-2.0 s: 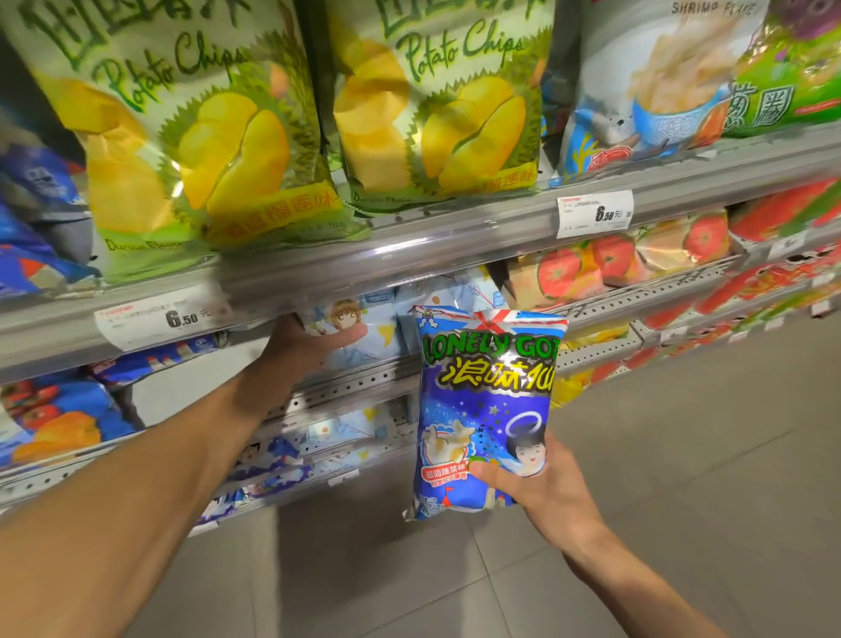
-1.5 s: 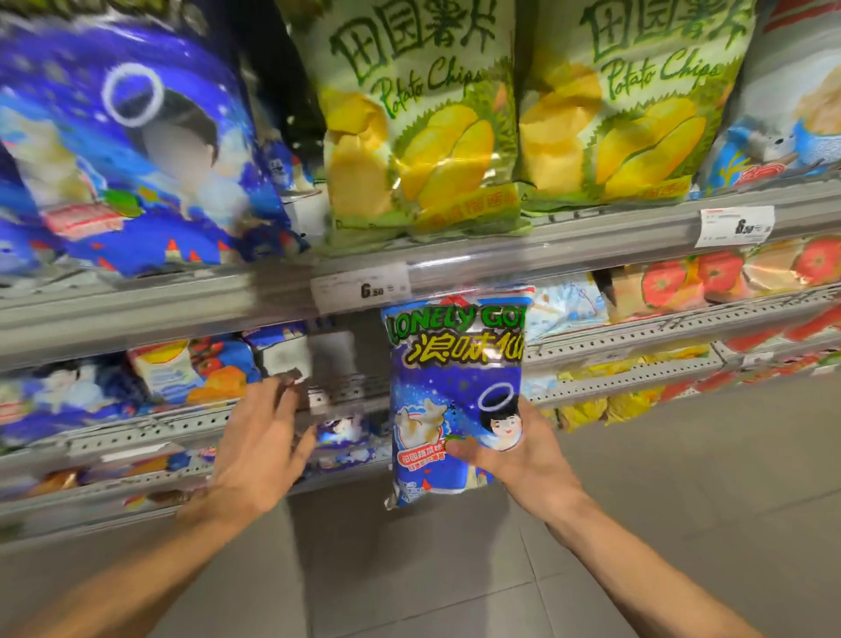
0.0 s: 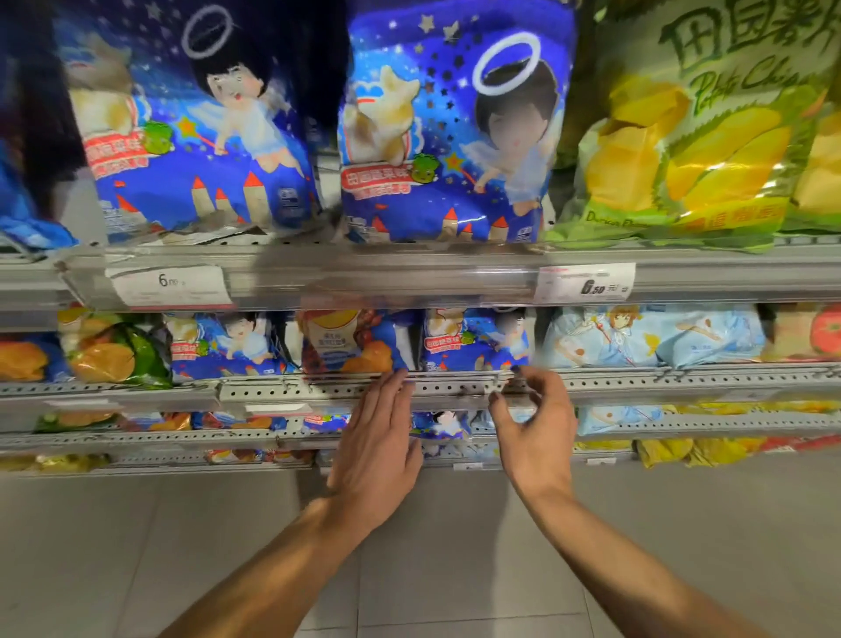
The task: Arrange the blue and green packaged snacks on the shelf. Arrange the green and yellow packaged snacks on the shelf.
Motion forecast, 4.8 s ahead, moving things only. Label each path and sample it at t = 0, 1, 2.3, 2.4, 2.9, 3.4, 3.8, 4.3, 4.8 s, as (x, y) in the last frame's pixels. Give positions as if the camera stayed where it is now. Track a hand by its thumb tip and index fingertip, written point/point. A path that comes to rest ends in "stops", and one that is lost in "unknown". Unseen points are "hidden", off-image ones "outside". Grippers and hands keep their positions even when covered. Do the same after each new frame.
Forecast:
blue Lonely God snack bag: (226, 346) (220, 342) (293, 341) (305, 341) (360, 334) (358, 332) (369, 337) stops
blue Lay's chip bag: (352, 342) (343, 341) (428, 374) (449, 390) (472, 441) (408, 436) (266, 409) (189, 345) (174, 350)
left hand: (422, 438)/(409, 376) (236, 348)/(194, 304) (285, 327)/(255, 320) (295, 326)/(265, 328) (369, 344)/(319, 343) (337, 376)/(319, 355) (167, 444)/(168, 399) (150, 459)/(151, 395) (157, 450)/(153, 386)
right hand: (493, 394)/(517, 371) (305, 355)/(376, 316) (390, 414)/(435, 377) (409, 434)/(451, 400) (436, 483)/(473, 449) (374, 484)/(414, 444) (237, 455)/(285, 417) (190, 340)/(223, 320) (163, 345)/(203, 340)

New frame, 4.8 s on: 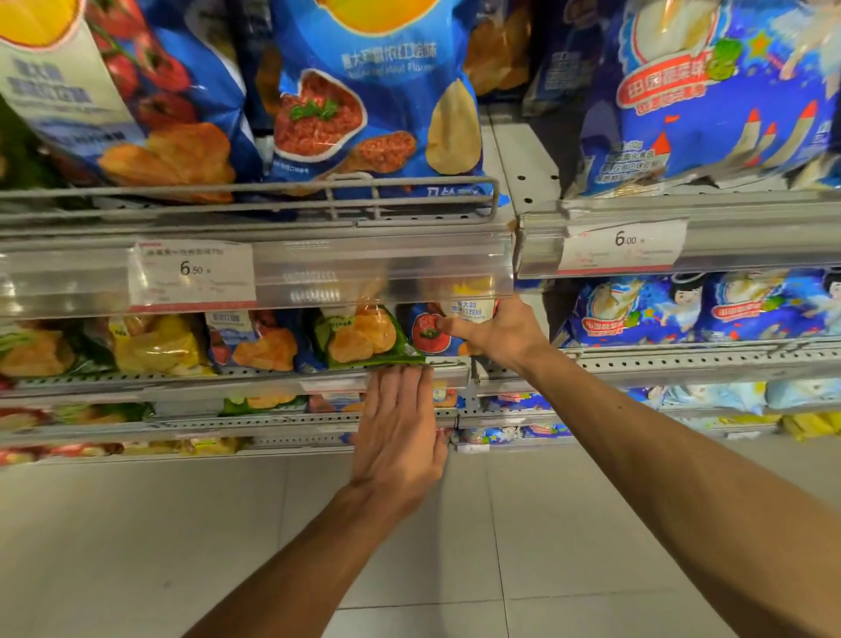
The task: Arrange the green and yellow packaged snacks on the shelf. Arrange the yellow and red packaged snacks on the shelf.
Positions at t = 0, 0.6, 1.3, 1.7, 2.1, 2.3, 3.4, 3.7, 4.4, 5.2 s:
blue Lay's chip bag: (254, 341) (254, 341) (254, 341) (254, 341) (283, 341) (288, 339) (252, 339) (298, 332) (320, 312) (353, 317)
green Lay's chip bag: (360, 335) (360, 335) (360, 335) (360, 335) (355, 336) (356, 335) (405, 352) (480, 395) (478, 416) (420, 411)
left hand: (444, 430)/(425, 365) (448, 435)/(427, 367) (381, 443)/(371, 392) (221, 394)/(197, 352) (271, 346)/(247, 308) (276, 340)/(252, 317) (244, 340)/(234, 325) (303, 330)/(260, 311) (320, 308)/(293, 304) (359, 361)/(322, 328)
right hand: (435, 322)/(455, 316) (434, 324)/(478, 310) (453, 368)/(481, 350) (347, 361)/(386, 333) (321, 337)/(345, 326) (315, 331)/(345, 317) (357, 376)/(417, 344) (419, 441)/(475, 411) (431, 468)/(477, 434) (369, 464)/(418, 427)

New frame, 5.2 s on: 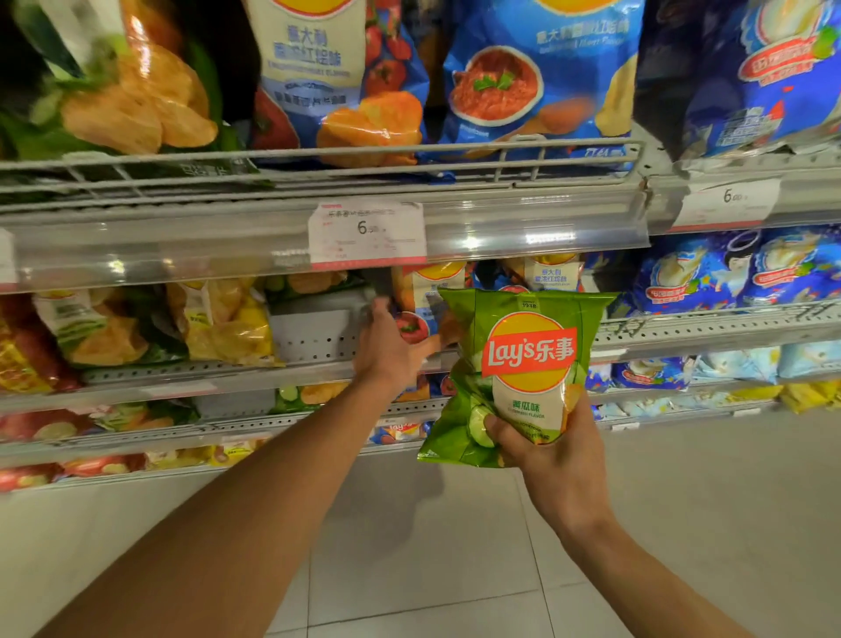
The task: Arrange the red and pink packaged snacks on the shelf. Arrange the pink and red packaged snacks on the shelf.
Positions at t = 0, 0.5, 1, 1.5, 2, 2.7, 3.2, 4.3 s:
blue Lay's chip bag: (431, 299) (453, 312) stops
green Lay's chip bag: (519, 375) (353, 346) (325, 317) (322, 324) stops
green Lay's chip bag: (103, 326) (103, 326) (103, 326) (103, 326) (103, 326) (103, 326) (103, 335) (127, 337)
yellow Lay's chip bag: (223, 320) (223, 320) (223, 320) (223, 320) (223, 320) (223, 320) (214, 329) (188, 327)
left hand: (447, 337)/(403, 309) (226, 413)/(207, 374) (233, 431)/(210, 385) (243, 434)/(213, 379) (230, 414)/(213, 370) (71, 336)/(42, 314) (84, 318)/(85, 308) (104, 347)/(74, 327)
right hand: (485, 423)/(528, 385) (326, 382)/(375, 339) (313, 312)/(355, 292) (312, 329)/(353, 294) (310, 340)/(361, 312) (186, 341)/(242, 313) (175, 320)/(243, 292) (148, 330)/(227, 312)

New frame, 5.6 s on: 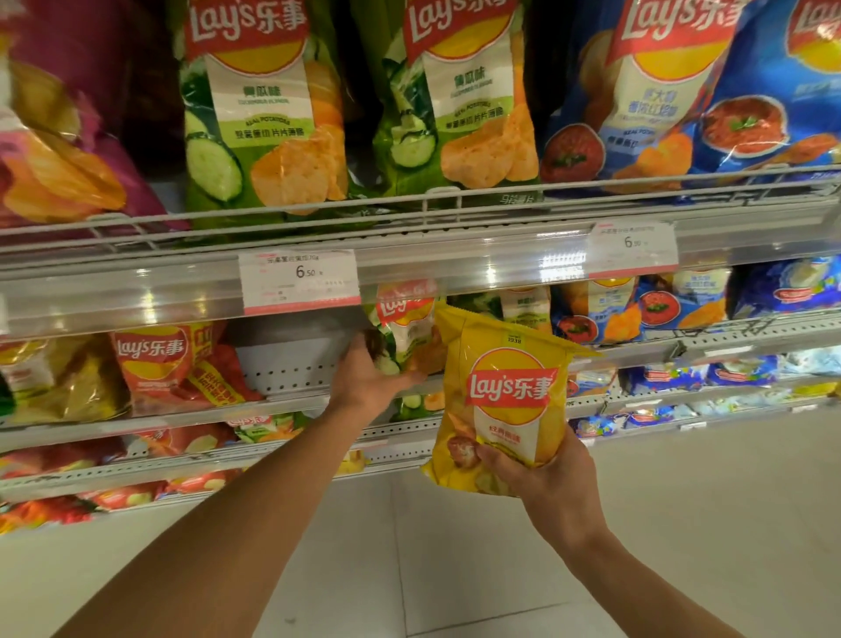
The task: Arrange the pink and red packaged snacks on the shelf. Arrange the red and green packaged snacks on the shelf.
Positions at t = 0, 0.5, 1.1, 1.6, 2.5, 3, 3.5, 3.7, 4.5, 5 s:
green Lay's chip bag: (407, 326) (420, 340) stops
yellow Lay's chip bag: (506, 401) (338, 390) (292, 344) (289, 347) (280, 351) stops
yellow Lay's chip bag: (59, 380) (59, 380) (59, 380) (59, 380) (59, 380) (59, 380) (76, 376) (69, 378) (30, 380) (115, 366)
red Lay's chip bag: (173, 368) (173, 368) (173, 368) (173, 368) (173, 368) (173, 368) (179, 366) (182, 367) (131, 372) (237, 420)
left hand: (428, 373)/(385, 345) (250, 468)/(235, 410) (241, 488)/(231, 412) (250, 484)/(235, 413) (90, 470)/(82, 443) outside (88, 379)/(66, 346) (75, 379)/(61, 350) (33, 388)/(25, 353) (125, 368)/(77, 344)
right hand: (476, 453)/(514, 411) (305, 438)/(360, 396) (276, 349)/(327, 323) (274, 366)/(321, 333) (221, 425)/(249, 408) (102, 389)/(163, 362) (124, 380)/(201, 325) (135, 373)/(200, 329) (84, 391)/(163, 351) (159, 466)/(277, 415)

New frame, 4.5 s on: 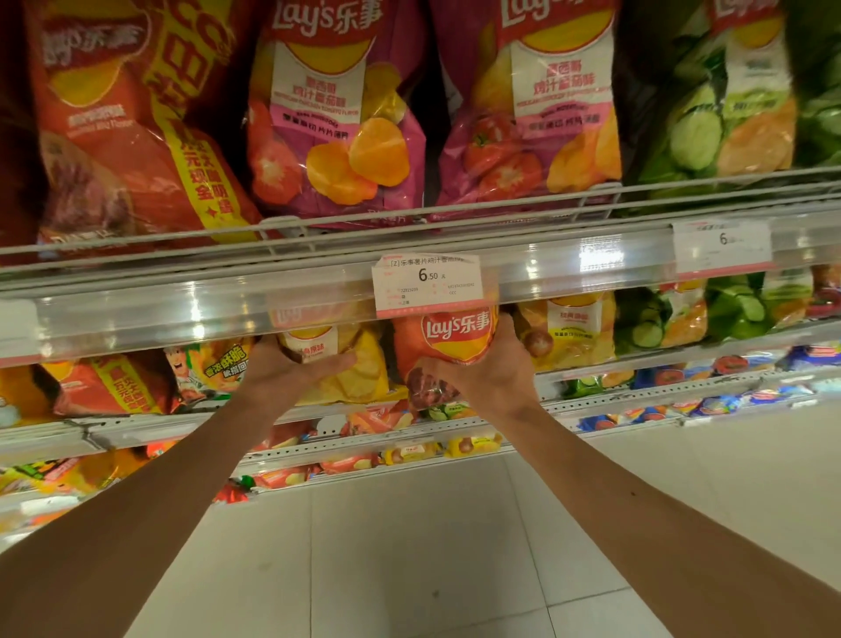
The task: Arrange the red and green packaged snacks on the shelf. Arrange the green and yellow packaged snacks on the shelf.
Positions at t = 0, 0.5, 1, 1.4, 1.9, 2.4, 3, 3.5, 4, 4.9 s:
yellow Lay's chip bag: (331, 355) (417, 340) (476, 327) (469, 328) (483, 340) stops
red Lay's chip bag: (447, 345) (573, 387) (627, 404) (593, 412) (409, 411) (347, 345) (352, 350) (331, 359) stops
red Lay's chip bag: (108, 384) (108, 384) (108, 384) (108, 384) (108, 384) (108, 384) (108, 384) (108, 384) (108, 384) (131, 378)
left hand: (352, 362)/(323, 330) (436, 341)/(397, 319) (503, 338)/(435, 314) (508, 349)/(438, 320) (286, 439)/(289, 400) (271, 454)/(264, 400) (286, 464)/(269, 416) (267, 458)/(248, 397) (81, 462)/(56, 425) (125, 381)/(117, 347)
right hand: (415, 362)/(473, 325) (535, 427)/(590, 383) (590, 444)/(641, 405) (558, 454)/(602, 406) (369, 459)/(435, 408) (314, 337)/(385, 310) (323, 362)/(393, 333) (337, 388)/(399, 353) (244, 429)/(282, 393) (187, 365)/(260, 328)

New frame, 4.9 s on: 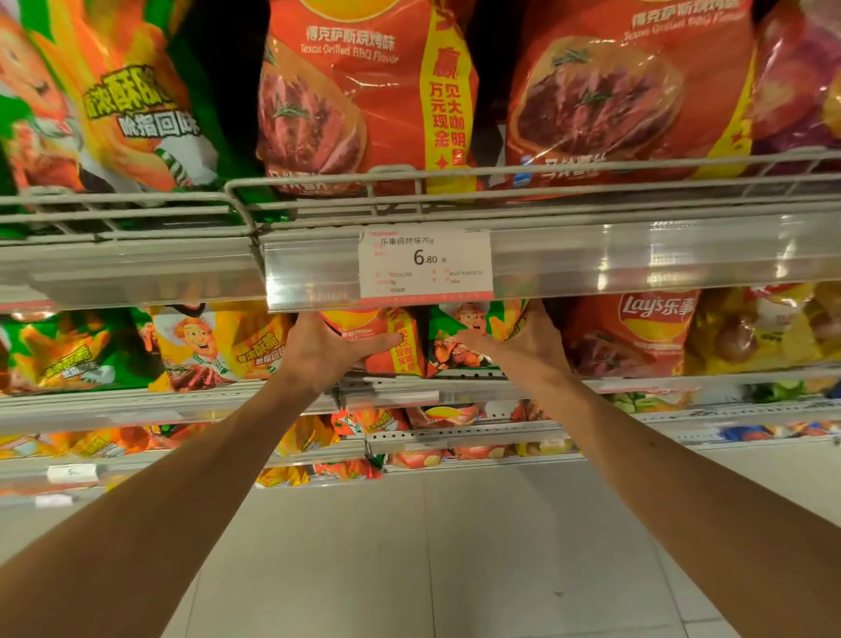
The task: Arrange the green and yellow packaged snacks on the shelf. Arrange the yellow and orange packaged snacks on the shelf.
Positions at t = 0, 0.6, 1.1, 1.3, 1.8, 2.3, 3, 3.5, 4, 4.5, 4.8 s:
red Lay's chip bag: (372, 341) (362, 339) (355, 339) (365, 342) (480, 337) (507, 326) (494, 342) stops
green potato stick bag: (473, 335) (477, 335) (467, 338) (492, 343) (673, 396) (700, 414) (432, 407) (362, 334) (345, 338) (348, 337) (340, 337)
left hand: (400, 340)/(369, 306) (385, 336)/(351, 303) (371, 336)/(350, 352) (380, 334)/(362, 349) (508, 329)/(452, 310) (538, 340)/(464, 309) (313, 426)/(291, 385) (296, 461)/(277, 390) (305, 447)/(281, 379) (306, 447)/(277, 373) (255, 464)/(233, 409)
right hand: (454, 329)/(503, 298) (463, 329)/(516, 310) (445, 334)/(497, 316) (468, 351)/(519, 334) (631, 469)/(678, 428) (660, 493)/(702, 455) (401, 479)/(445, 428) (352, 324)/(413, 309) (329, 341)/(376, 323) (329, 362)/(392, 324) (348, 391)/(390, 351)

